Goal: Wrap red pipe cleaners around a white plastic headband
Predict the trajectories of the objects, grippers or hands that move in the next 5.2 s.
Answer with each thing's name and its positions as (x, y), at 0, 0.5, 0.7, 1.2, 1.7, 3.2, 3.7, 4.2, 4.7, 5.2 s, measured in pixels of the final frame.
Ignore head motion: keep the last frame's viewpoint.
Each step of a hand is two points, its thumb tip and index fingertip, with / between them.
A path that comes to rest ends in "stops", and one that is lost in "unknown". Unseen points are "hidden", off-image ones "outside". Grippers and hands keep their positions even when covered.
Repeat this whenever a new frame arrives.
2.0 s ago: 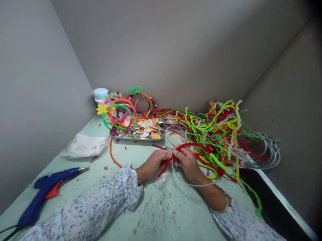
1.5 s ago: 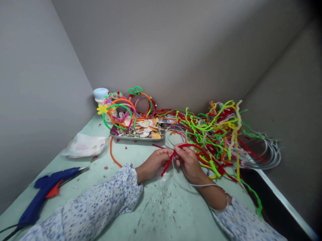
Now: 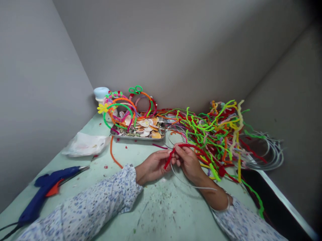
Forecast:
left hand: (173, 154)/(177, 154) (174, 151)/(175, 158) (174, 151)/(174, 159) (173, 150)/(174, 159) (173, 151)/(172, 159) stops

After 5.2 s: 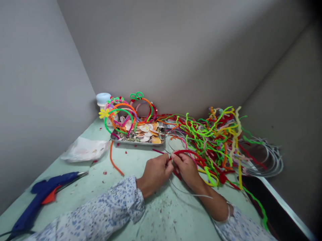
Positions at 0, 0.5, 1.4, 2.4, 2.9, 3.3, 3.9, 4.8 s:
white plastic headband: (174, 185) (174, 185) (174, 184) (174, 184) (173, 187) (173, 191) (174, 189) (179, 178)

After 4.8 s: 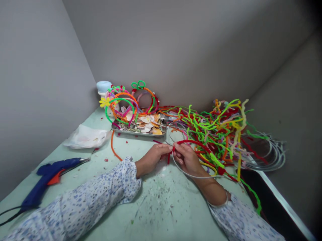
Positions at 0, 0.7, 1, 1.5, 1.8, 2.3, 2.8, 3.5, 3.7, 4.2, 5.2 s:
white plastic headband: (178, 167) (179, 168) (179, 168) (178, 169) (178, 168) (178, 170) (178, 173) (178, 174) (179, 172) (180, 169) (177, 171)
left hand: (174, 148)/(175, 155) (175, 150)/(176, 157) (176, 151)/(174, 157) (176, 151)/(175, 159) (176, 152)/(176, 158) (174, 154)/(173, 161) (173, 155)/(169, 159) (174, 156)/(170, 159) (171, 154)/(173, 160) (174, 152)/(173, 155) (174, 151)/(177, 153)

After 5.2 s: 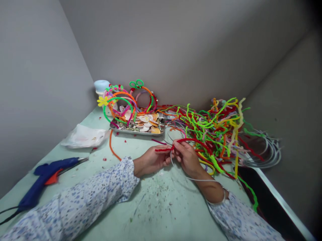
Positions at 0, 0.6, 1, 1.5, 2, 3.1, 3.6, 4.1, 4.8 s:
white plastic headband: (175, 169) (175, 168) (175, 168) (175, 168) (175, 168) (175, 171) (174, 171) (174, 175) (173, 175)
left hand: (172, 149)/(175, 151) (174, 149)/(176, 153) (174, 149)/(175, 153) (174, 149)/(174, 152) (175, 148)/(172, 154) (170, 151)/(170, 156) (170, 151)/(168, 155) stops

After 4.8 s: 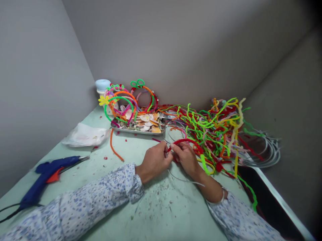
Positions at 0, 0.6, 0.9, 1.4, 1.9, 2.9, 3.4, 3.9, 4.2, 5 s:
white plastic headband: (173, 175) (173, 176) (177, 166) (178, 165) (179, 166) (179, 166) (179, 167) (177, 168) (177, 167) (174, 170)
left hand: (170, 152)/(168, 153) (170, 152)/(168, 154) (171, 147)/(170, 154) (174, 147)/(174, 154) (177, 148)/(179, 155) (179, 151)/(181, 161) (178, 152)/(179, 161) (176, 152)/(179, 161) (171, 151)/(172, 154) (171, 151)/(174, 155)

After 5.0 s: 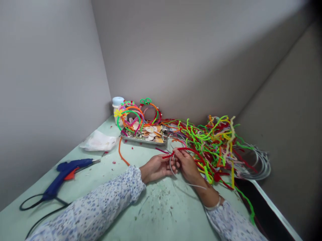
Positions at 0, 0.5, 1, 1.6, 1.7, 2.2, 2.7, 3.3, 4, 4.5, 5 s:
white plastic headband: (175, 175) (172, 176) (173, 176) (172, 176) (172, 176) (172, 177) (173, 177) (175, 177) (175, 178) (175, 178) (175, 181)

